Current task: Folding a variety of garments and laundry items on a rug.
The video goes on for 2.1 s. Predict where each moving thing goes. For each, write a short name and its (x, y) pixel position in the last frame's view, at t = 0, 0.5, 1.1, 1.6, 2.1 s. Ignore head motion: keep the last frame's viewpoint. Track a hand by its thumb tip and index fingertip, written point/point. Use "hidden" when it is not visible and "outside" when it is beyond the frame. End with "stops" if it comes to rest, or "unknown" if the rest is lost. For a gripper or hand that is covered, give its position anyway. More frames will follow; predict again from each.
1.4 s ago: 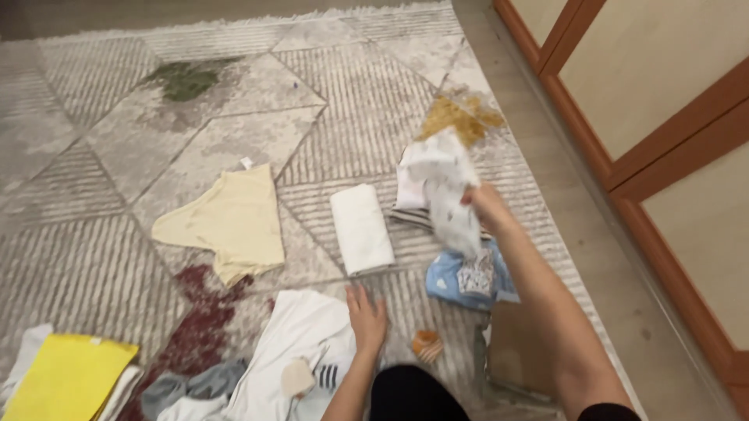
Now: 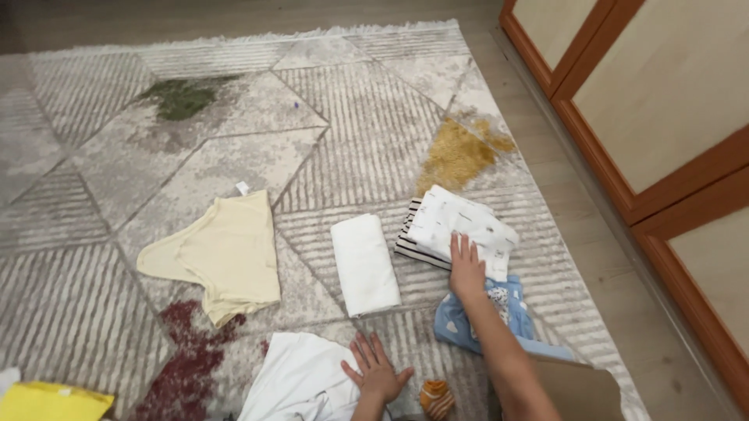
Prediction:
pale yellow baby bodysuit: (225, 255) (225, 255) (223, 257) (256, 340) (207, 383)
large white garment: (298, 380) (298, 380) (298, 380) (308, 397) outside
left hand: (413, 367)/(368, 334) (366, 412)/(357, 380) outside outside outside
right hand: (459, 267)/(455, 234) (358, 309)/(343, 296) (281, 317)/(262, 299) (295, 368)/(286, 344) outside

